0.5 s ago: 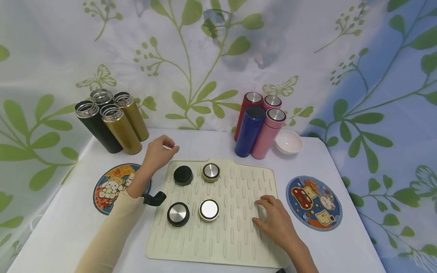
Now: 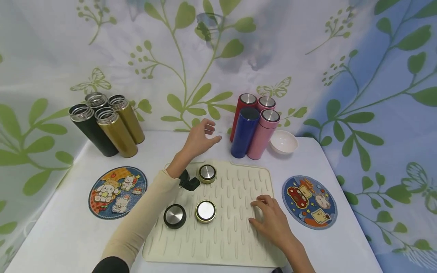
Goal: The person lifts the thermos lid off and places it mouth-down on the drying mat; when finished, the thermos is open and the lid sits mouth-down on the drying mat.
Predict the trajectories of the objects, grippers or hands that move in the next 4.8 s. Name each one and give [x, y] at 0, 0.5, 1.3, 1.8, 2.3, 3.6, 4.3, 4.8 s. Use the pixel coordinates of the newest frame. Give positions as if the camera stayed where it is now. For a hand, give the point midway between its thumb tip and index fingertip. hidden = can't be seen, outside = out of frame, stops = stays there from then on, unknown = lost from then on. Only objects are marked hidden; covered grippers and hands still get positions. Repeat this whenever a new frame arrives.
blue thermos body: [243, 137] [244, 138] [236, 148] [225, 162] [200, 187] [186, 190] stops
blue thermos lid: [249, 115] [249, 116] [242, 127] [245, 152] [244, 185] [231, 190] stops
left hand: [221, 131] [247, 127] [242, 139] [237, 163] [229, 189] [215, 193] stops
right hand: [254, 213] [254, 213] [254, 211] [256, 205] [247, 187] [230, 185] [229, 187] [228, 190]

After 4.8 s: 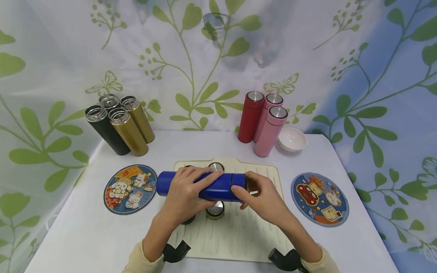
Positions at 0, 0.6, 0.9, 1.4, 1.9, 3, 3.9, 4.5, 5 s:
blue thermos body: [195, 185] [196, 187] [197, 187] [197, 185] [196, 185] [196, 187] [196, 187] [197, 187] [186, 176]
blue thermos lid: [238, 187] [238, 190] [238, 186] [240, 188] [239, 187] [239, 190] [239, 190] [243, 187] [248, 182]
left hand: [223, 188] [224, 190] [225, 189] [225, 189] [224, 190] [224, 191] [223, 191] [220, 188] [199, 176]
right hand: [236, 185] [235, 189] [238, 184] [236, 187] [237, 181] [239, 182] [239, 184] [242, 190] [249, 183]

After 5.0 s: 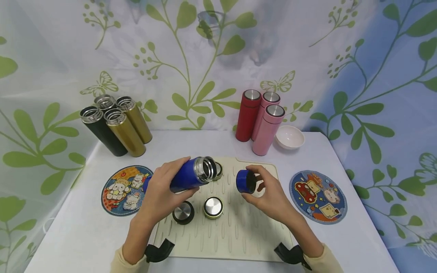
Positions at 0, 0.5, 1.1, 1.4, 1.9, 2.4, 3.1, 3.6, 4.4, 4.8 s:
blue thermos body: [183, 177] [167, 173] [153, 172] [151, 171] [145, 160] [151, 137] [150, 124] stops
blue thermos lid: [245, 181] [242, 176] [236, 171] stops
left hand: [196, 176] [177, 173] [163, 169] [161, 168] [149, 152] [149, 131] [148, 117] [148, 118] [170, 135] [211, 128]
right hand: [247, 182] [241, 175] [237, 171] [238, 170] [258, 184] [263, 210] [267, 213] stops

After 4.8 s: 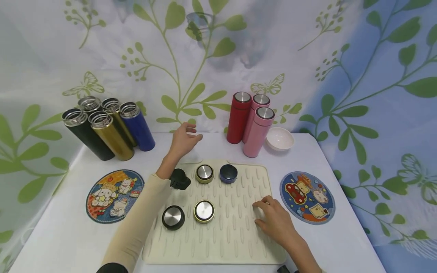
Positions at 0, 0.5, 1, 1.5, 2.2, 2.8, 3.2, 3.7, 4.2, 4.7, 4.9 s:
red thermos body: [238, 122] [238, 122] [238, 122] [231, 129] [205, 140] [176, 171] [169, 187] [162, 209] [166, 216] [166, 221] [168, 220]
red thermos lid with steel top: [242, 99] [242, 99] [242, 98] [229, 110] [199, 103] [184, 154] [189, 176] [205, 205] [213, 217] [213, 220] [214, 223]
left hand: [201, 130] [229, 117] [240, 112] [235, 122] [208, 122] [187, 164] [185, 183] [195, 207] [202, 217] [202, 222] [203, 224]
right hand: [257, 215] [257, 215] [258, 214] [258, 215] [258, 215] [258, 216] [258, 216] [236, 207] [210, 214] [210, 218] [210, 222]

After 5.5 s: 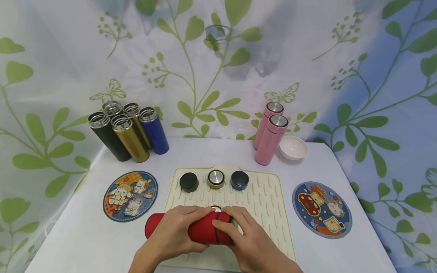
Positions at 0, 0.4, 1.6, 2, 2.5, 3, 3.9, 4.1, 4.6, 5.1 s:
red thermos body: [182, 227] [184, 222] [179, 218] [179, 217] [183, 215] [184, 217] [178, 212] [175, 212] [172, 212] [171, 212]
red thermos lid with steel top: [224, 227] [230, 229] [224, 216] [223, 215] [228, 214] [228, 216] [241, 214] stops
left hand: [215, 229] [217, 231] [213, 219] [212, 217] [216, 216] [215, 218] [201, 209] [198, 209] [194, 207] [192, 206]
right hand: [219, 234] [223, 230] [224, 212] [222, 216] [227, 209] [226, 218] [239, 216] [239, 215] stops

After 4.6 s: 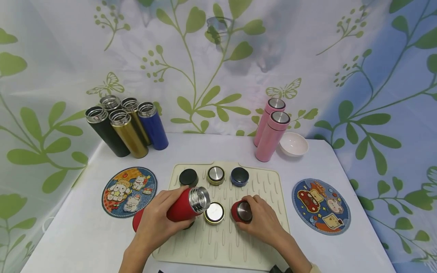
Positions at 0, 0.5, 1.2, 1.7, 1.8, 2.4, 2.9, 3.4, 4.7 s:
red thermos body: [173, 210] [172, 210] [169, 208] [159, 190] [156, 181] [151, 149] [149, 141] stops
left hand: [194, 205] [193, 204] [189, 204] [170, 182] [164, 174] [149, 139] [146, 130] [145, 129] [213, 136]
right hand: [243, 213] [243, 213] [240, 216] [259, 211] [261, 212] [262, 218] stops

